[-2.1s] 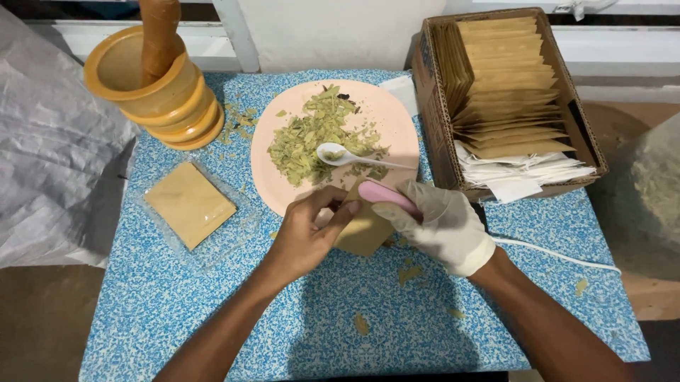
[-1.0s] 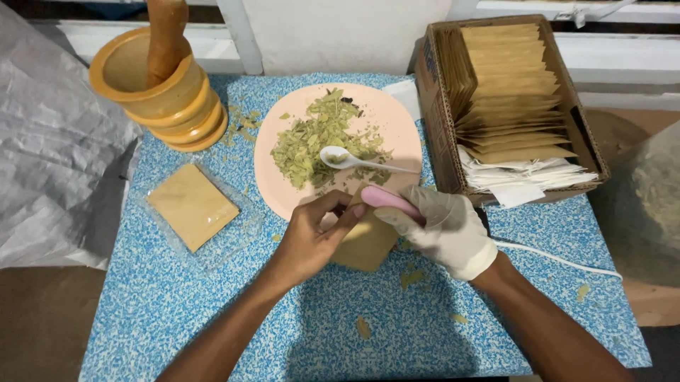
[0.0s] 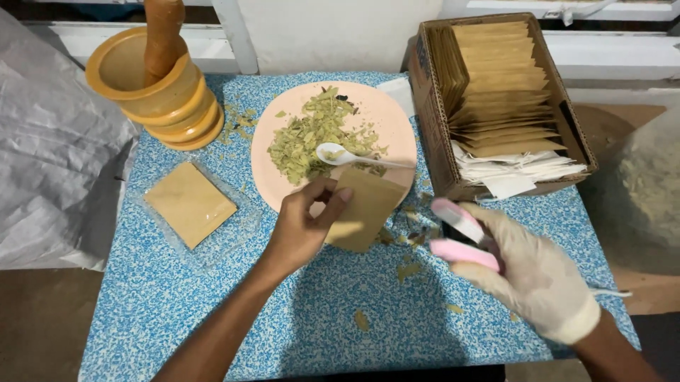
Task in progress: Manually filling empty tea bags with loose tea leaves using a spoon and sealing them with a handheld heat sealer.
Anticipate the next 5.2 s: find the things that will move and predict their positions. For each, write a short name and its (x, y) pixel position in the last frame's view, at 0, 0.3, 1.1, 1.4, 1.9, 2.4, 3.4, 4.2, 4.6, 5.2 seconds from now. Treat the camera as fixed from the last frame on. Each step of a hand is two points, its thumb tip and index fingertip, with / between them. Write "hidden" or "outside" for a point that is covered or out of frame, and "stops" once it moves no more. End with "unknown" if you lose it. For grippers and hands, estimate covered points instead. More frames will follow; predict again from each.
pink handheld heat sealer: (471, 242) (516, 254) (560, 252) stops
brown paper sachet: (363, 210) (362, 209) (375, 203) (411, 180) (481, 118) (527, 98) (555, 82) (522, 120) (497, 130) (499, 128)
left hand: (346, 195)/(349, 205) (343, 193)/(347, 202) (357, 195)/(362, 196) (396, 180)/(398, 170) (438, 118)/(435, 125) (510, 83)/(506, 71) (503, 130)/(487, 115) (504, 118)/(466, 89) (505, 119)/(469, 89) (473, 127)/(458, 139)
right hand: (457, 267)/(450, 207) (500, 274)/(495, 221) (478, 249)/(483, 185) (417, 191)/(408, 159) (487, 144)/(500, 68) (529, 98)/(518, 89) (587, 79)/(603, 80) (556, 114)/(553, 104) (512, 133)/(505, 125) (518, 134)/(515, 126)

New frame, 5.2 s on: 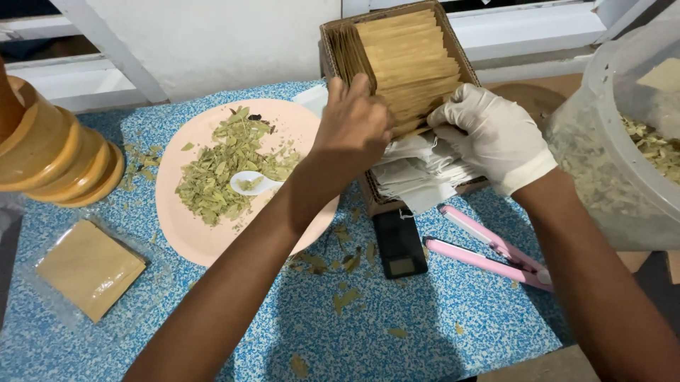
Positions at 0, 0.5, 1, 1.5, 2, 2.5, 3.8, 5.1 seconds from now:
white empty tea bag: hidden (405, 155) (407, 152) (467, 102) (351, 163) (281, 242) (282, 250) (290, 252)
left hand: (390, 131)/(378, 145) (396, 137)/(384, 142) (409, 136)/(387, 150) (409, 140)/(387, 147) (284, 146)/(296, 123) (285, 237)/(276, 237) (281, 246)/(271, 242) (280, 249)/(279, 241)
right hand: (437, 132)/(431, 124) (416, 163)/(426, 157) (424, 154)/(431, 145) (496, 94)/(505, 93) (381, 151)/(373, 155) (291, 239)/(286, 232) (283, 261)/(282, 255) (278, 259)/(281, 252)

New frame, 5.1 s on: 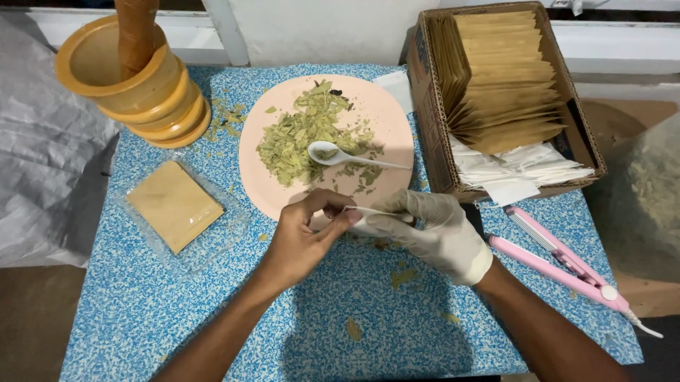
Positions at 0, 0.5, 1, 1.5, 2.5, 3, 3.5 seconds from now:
white empty tea bag: (368, 222) (369, 229) (369, 231) (373, 224) (384, 235) (391, 223) (381, 234)
left hand: (356, 218)/(355, 211) (360, 222)/(358, 214) (354, 212)/(359, 210) (351, 215)/(354, 208) (361, 222)/(367, 223) (343, 206)/(347, 202) (367, 229)/(359, 214)
right hand: (361, 225)/(362, 219) (354, 233)/(352, 219) (358, 222)/(361, 216) (368, 226)/(372, 215) (374, 210)/(382, 201) (382, 200)/(390, 192) (367, 218)/(375, 213)

